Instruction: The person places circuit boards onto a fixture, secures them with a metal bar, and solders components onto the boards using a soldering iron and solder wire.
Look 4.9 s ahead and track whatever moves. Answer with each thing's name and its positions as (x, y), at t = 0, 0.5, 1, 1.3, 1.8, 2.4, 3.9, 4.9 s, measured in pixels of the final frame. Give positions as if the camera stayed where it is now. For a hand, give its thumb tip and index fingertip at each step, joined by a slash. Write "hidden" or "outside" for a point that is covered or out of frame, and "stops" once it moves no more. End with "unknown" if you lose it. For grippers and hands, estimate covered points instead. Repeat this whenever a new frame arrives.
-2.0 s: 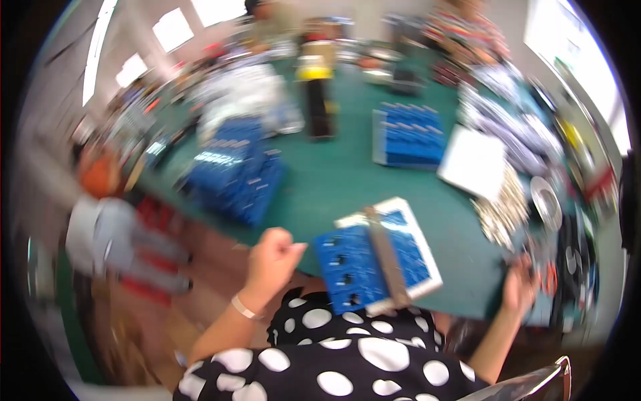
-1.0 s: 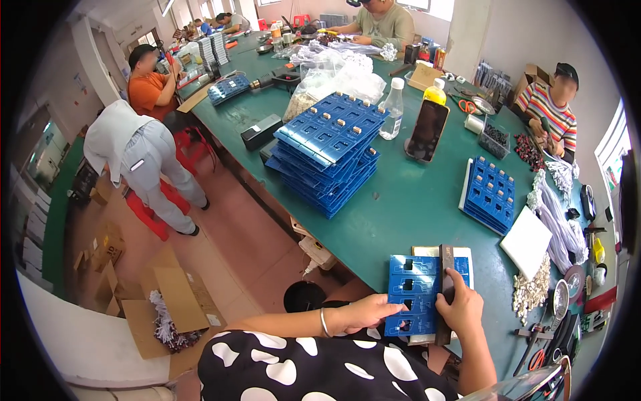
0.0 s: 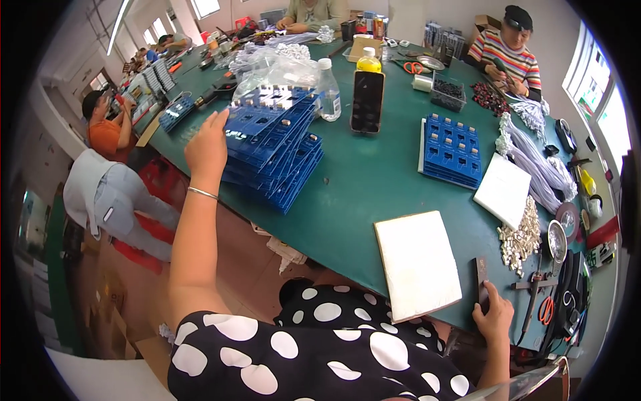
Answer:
blue circuit board panel: (452, 146) (452, 146) (452, 146) (452, 146) (452, 146) (452, 146) (432, 209) (414, 265)
white foam pad with brown backing: (418, 265) (418, 265) (413, 261) (418, 268) (462, 127) (451, 134) (452, 196) (423, 261)
left hand: (219, 129)/(225, 110) (210, 136)/(221, 113) (337, 189)/(349, 186) (395, 243)/(414, 254) (420, 98)/(429, 115) (431, 121)/(422, 127) (428, 179)/(460, 191) (426, 301)/(444, 295)
right hand: (478, 307)/(490, 279) outside/(393, 395) (422, 322)/(425, 286) (448, 304)/(450, 286) (498, 132)/(492, 138) (476, 137)/(477, 140) (440, 203)/(460, 181) (428, 321)/(420, 317)

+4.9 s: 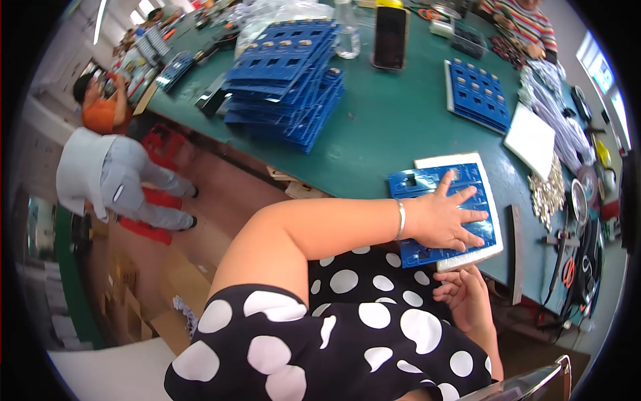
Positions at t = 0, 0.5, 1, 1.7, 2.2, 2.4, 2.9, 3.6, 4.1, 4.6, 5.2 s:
flat brown metal bar: (515, 254) (515, 245) (498, 210) (458, 204) stops
grey and red soldering iron: (560, 253) (560, 253) (560, 253) (560, 253) (553, 252) (503, 243) (503, 241) (542, 255) (493, 232) (487, 225) (483, 220)
thin solder wire: hidden hidden hidden hidden hidden (476, 266) (442, 231) (393, 188) (417, 192) (426, 190) (426, 186)
left hand: (462, 252)/(479, 246) (456, 249)/(475, 245) (432, 200)/(441, 178) (369, 163)/(372, 163) (434, 232)/(441, 230) (453, 268)/(469, 264) (443, 261)/(464, 246) (383, 192)/(380, 188) (402, 196)/(407, 190) (408, 196)/(414, 190) (410, 191)/(417, 185)
right hand: (464, 275)/(454, 270) (509, 254)/(523, 244) (492, 218)/(503, 211) (552, 259)/(544, 249) (542, 267)/(550, 258) (460, 272)/(490, 264) (476, 249)/(500, 241) (532, 266)/(549, 250) (481, 235)/(488, 222) (476, 229)/(479, 215) (473, 225)/(477, 211)

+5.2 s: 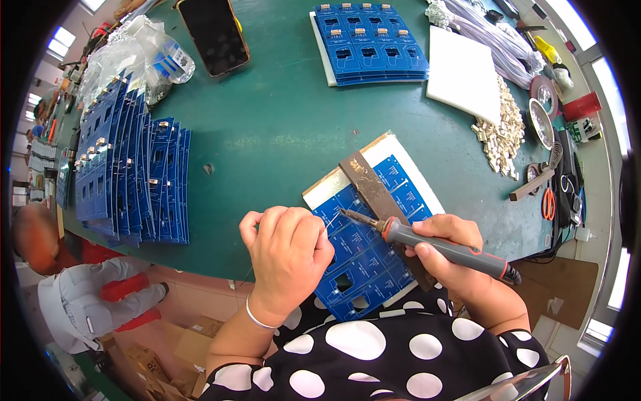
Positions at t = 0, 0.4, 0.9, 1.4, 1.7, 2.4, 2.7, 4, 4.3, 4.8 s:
grey and red soldering iron: (425, 243) (423, 240) (445, 275) (438, 277) (436, 274) (430, 263) (421, 262) (440, 251) (408, 269) (444, 285)
thin solder wire: (332, 221) (330, 216) (351, 248) (354, 245) (353, 240) (343, 223) (338, 229) (353, 272) (391, 294) (338, 263)
left hand: (315, 232)/(318, 231) (315, 226)/(318, 225) (334, 258)/(337, 258) (340, 255)/(342, 252) (339, 249)/(341, 245) (324, 234)/(329, 231) (326, 238)/(326, 237) (345, 276)/(343, 271) (381, 296)/(383, 291) (310, 280)/(308, 283)
right hand: (412, 252)/(413, 228) (413, 244)/(412, 223) (435, 282)/(441, 262) (426, 284)/(432, 266) (425, 281)/(430, 261) (418, 275)/(425, 252) (409, 273)/(414, 249) (416, 297)/(428, 262) (389, 297)/(397, 287) (442, 295)/(437, 272)

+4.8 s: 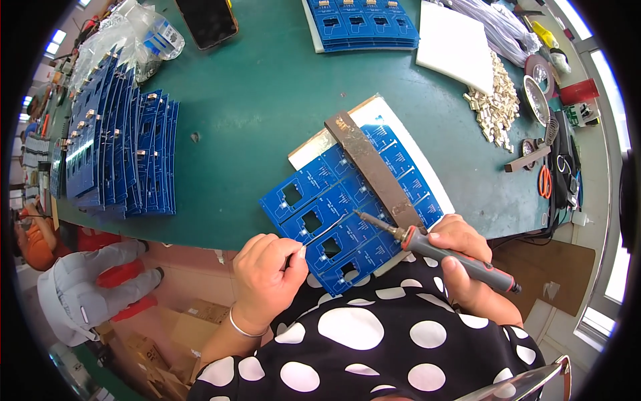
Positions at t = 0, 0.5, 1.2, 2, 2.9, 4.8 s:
grey and red soldering iron: (439, 254) (430, 253) (426, 246) (444, 264) (441, 257) (445, 271)
thin solder wire: (327, 231) (328, 230) (327, 224) (347, 239) (345, 233) (350, 247)
left hand: (298, 250)/(295, 251) (302, 246)/(300, 249) (306, 241)/(303, 243) (321, 253)/(323, 256) (321, 245)/(325, 248) (327, 259)/(331, 257)
right hand: (436, 265)/(430, 239) (428, 260)/(422, 238) (424, 251)/(417, 231) (441, 267)/(436, 249) (436, 259)/(431, 241) (442, 275)/(436, 256)

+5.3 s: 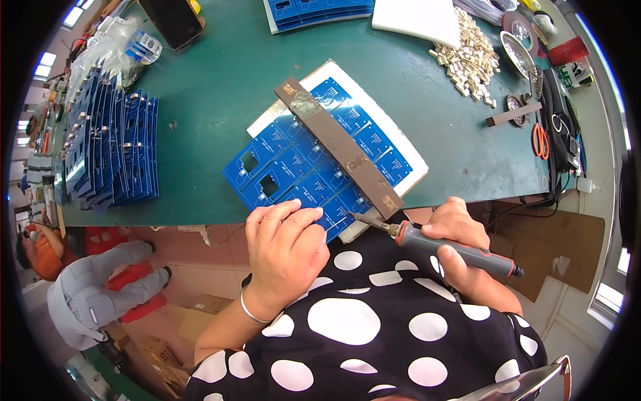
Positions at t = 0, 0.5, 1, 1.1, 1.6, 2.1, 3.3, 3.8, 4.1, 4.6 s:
grey and red soldering iron: (437, 246) (431, 242) (427, 238) (424, 234) (433, 254) (431, 255) (457, 96) (431, 111) (427, 112) (421, 108)
thin solder wire: (337, 224) (335, 217) (333, 212) (332, 211) (339, 230) (340, 229) (308, 100) (332, 106) (332, 103) (331, 98)
left hand: (316, 237)/(317, 234) (315, 233)/(320, 231) (316, 226)/(319, 226) (315, 227)/(318, 226) (320, 241)/(322, 244) (324, 239)/(324, 243) (291, 112)/(285, 110) (313, 118)/(311, 116) (316, 115)/(313, 112) (317, 108)/(313, 106)
right hand: (435, 251)/(426, 233) (428, 248)/(419, 228) (424, 244)/(415, 224) (423, 243)/(415, 223) (432, 262)/(424, 240) (430, 262)/(420, 240) (455, 108)/(444, 80) (418, 117)/(411, 100) (414, 119)/(406, 100) (406, 116)/(399, 94)

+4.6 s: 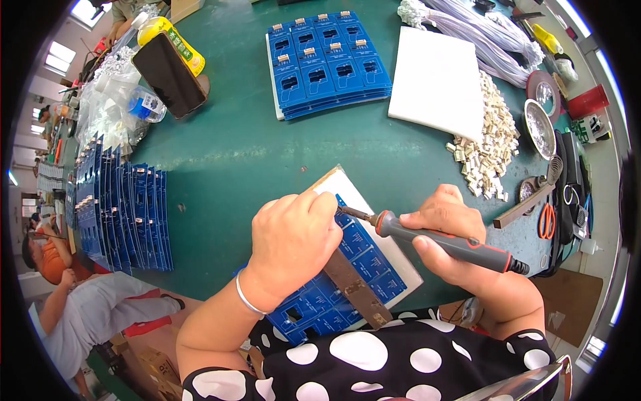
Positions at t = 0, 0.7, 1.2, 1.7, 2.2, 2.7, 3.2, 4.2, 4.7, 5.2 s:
grey and red soldering iron: (425, 239) (442, 240) (430, 248) (430, 250) (445, 260) (433, 255) (446, 258) (446, 256) (440, 274) (436, 270)
thin solder wire: (338, 210) (328, 218) (335, 222) (339, 225) (339, 229) (339, 226) (339, 228) (343, 226) (356, 239) (354, 234)
left hand: (324, 218)/(319, 220) (314, 224)/(308, 223) (319, 228)/(316, 231) (325, 226)/(321, 226) (320, 237)/(313, 240) (322, 228)/(319, 231) (319, 240)/(315, 239) (321, 242)/(323, 242) (337, 248)/(340, 246) (337, 241)/(342, 237)
right hand: (409, 244)/(406, 222) (426, 244)/(420, 228) (411, 252)/(408, 235) (411, 255)/(408, 238) (427, 263)/(423, 245) (415, 255)/(409, 240) (430, 262)/(426, 243) (434, 261)/(432, 241) (432, 281)/(429, 260) (428, 278)/(424, 256)

